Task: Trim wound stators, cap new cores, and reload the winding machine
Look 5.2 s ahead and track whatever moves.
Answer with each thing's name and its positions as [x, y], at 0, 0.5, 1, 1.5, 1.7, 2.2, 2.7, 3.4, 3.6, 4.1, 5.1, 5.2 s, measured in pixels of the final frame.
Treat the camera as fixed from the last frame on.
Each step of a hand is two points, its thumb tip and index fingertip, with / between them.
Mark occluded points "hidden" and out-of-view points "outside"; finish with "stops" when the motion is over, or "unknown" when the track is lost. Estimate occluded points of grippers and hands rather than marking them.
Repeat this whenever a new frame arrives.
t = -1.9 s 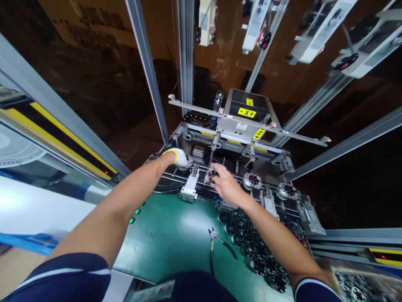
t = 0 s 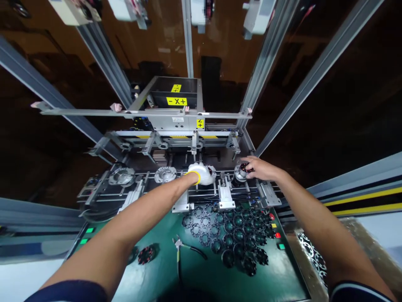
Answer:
copper-wound stator: [210, 173] [177, 213] [114, 290] [127, 282] stops
copper-wound stator: [244, 169] [210, 253] [154, 284] [148, 273] stops
black-capped stator core: hidden hidden hidden [212, 239] [209, 238] [133, 296] outside [120, 175] stops
left hand: [212, 178]/[207, 173] [214, 178]/[210, 176] outside [107, 296]/[112, 276] [100, 271]/[112, 251] outside/[138, 268] outside/[99, 276] [103, 288]/[95, 278] [103, 288]/[96, 278] [102, 287]/[96, 278] [111, 283]/[104, 271] [111, 283]/[104, 271]
right hand: [243, 178]/[243, 176] [205, 262]/[202, 254] [154, 291]/[153, 295] [203, 252]/[201, 246] [205, 249]/[203, 249] outside outside [120, 182]/[118, 182] [122, 181]/[122, 181] [124, 188]/[119, 182] [220, 257]/[216, 250] [219, 255]/[215, 251]

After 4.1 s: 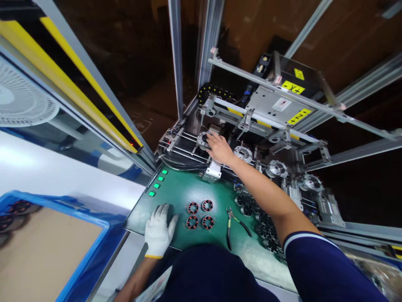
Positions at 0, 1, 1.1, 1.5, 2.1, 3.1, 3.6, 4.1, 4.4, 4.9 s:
black-capped stator core: hidden [268, 230] [268, 229] [259, 219] [245, 151] stops
black-capped stator core: hidden hidden hidden hidden hidden hidden [279, 244] [302, 184] [283, 166] [279, 166]
left hand: [175, 215]/[169, 206] [183, 215]/[175, 204] [182, 215]/[174, 204] [178, 214]/[172, 206] [178, 214]/[171, 206] [182, 214]/[174, 204] [183, 215]/[175, 204] [180, 213]/[173, 204] stops
right hand: [208, 149]/[204, 141] [265, 238]/[262, 231] [265, 236]/[261, 232] [262, 224]/[258, 223] [245, 157]/[242, 155] [246, 243]/[241, 233] [271, 250]/[268, 247] [300, 191]/[295, 188] [282, 171]/[278, 169] [275, 178]/[274, 168]

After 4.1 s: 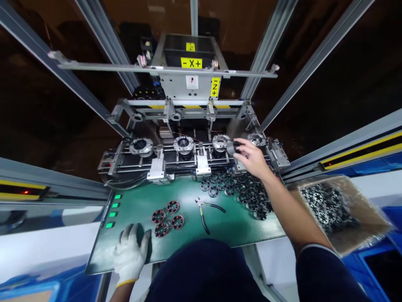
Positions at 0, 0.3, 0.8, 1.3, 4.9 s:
black-capped stator core: [233, 148] [223, 139] stops
black-capped stator core: hidden hidden hidden [222, 190] [247, 146]
right hand: [234, 156]/[232, 155] [224, 144]/[221, 144] [223, 153]/[219, 144] [221, 191]/[218, 186] unknown

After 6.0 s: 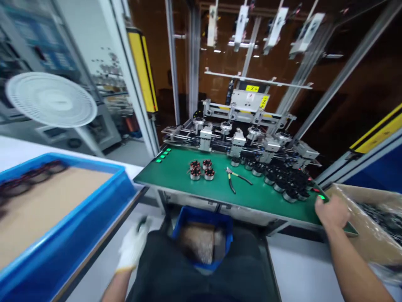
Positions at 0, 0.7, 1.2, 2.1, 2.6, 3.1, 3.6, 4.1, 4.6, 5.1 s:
copper-wound stator: [195, 165] [195, 165] [195, 165] [195, 165] [195, 167] [199, 175] [193, 176] stops
copper-wound stator: [207, 164] [207, 164] [207, 164] [207, 164] [207, 164] [207, 164] [207, 164] [207, 165] [207, 169] [204, 177]
copper-wound stator: [195, 174] [183, 177] [182, 178] [177, 179] hidden hidden hidden [176, 176] stops
copper-wound stator: [209, 174] [209, 174] [209, 174] [208, 174] [217, 171] stops
left hand: [158, 217]/[157, 207] [182, 182]/[182, 177] [182, 185]/[183, 186] [184, 175]/[182, 169] [194, 174]/[193, 175] [197, 179]/[195, 172] [195, 180]/[193, 175] [205, 169]/[205, 167] [204, 173]/[206, 166] [205, 180]/[203, 176]

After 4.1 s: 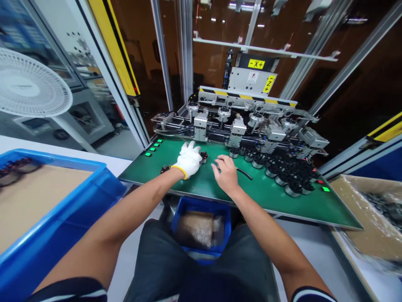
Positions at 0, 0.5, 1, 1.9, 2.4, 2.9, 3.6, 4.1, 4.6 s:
copper-wound stator: [203, 157] [204, 161] [200, 171] hidden hidden hidden [199, 172] stops
copper-wound stator: [214, 165] [214, 165] [214, 165] [221, 165] [225, 167] [220, 164] [221, 230] [204, 229] [197, 229]
left hand: [201, 163]/[201, 159] [199, 166]/[201, 159] [201, 175]/[198, 170] [214, 164]/[217, 154] [217, 172]/[219, 164] [220, 168]/[218, 166] [219, 255]/[211, 189] [201, 244]/[190, 198] [193, 242]/[181, 201]
right hand: [211, 164]/[211, 163] [200, 168]/[201, 169] [220, 189]/[221, 185] [221, 161]/[221, 164] [219, 168]/[219, 171] [244, 196]/[242, 192] [240, 229]/[209, 217] [225, 235]/[223, 241] [215, 226]/[213, 234]

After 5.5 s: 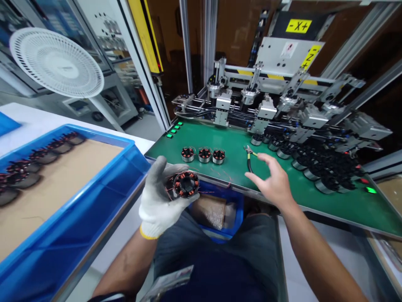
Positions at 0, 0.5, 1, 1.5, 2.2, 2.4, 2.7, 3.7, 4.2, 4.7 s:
copper-wound stator: [185, 185] [174, 188] [188, 190] [185, 188] [197, 219] [198, 214] [191, 218] [97, 240] [30, 165] hidden
green-and-black wire cutters: [252, 159] [259, 162] [232, 232] [245, 221] [205, 226] [192, 249] [207, 241] hidden hidden [247, 161]
left hand: [197, 196]/[163, 158] [187, 198]/[152, 162] [199, 203]/[170, 163] [196, 203]/[171, 162] [195, 232]/[201, 183] [198, 234]/[198, 181] [194, 229]/[188, 177] [116, 247]/[91, 187] [57, 167]/[48, 162] [135, 148]/[125, 127]
right hand: [245, 173]/[255, 160] [263, 166]/[260, 159] [233, 270]/[220, 227] [244, 246]/[234, 217] [221, 250]/[184, 210] [219, 281]/[181, 232] outside/[202, 252] unknown

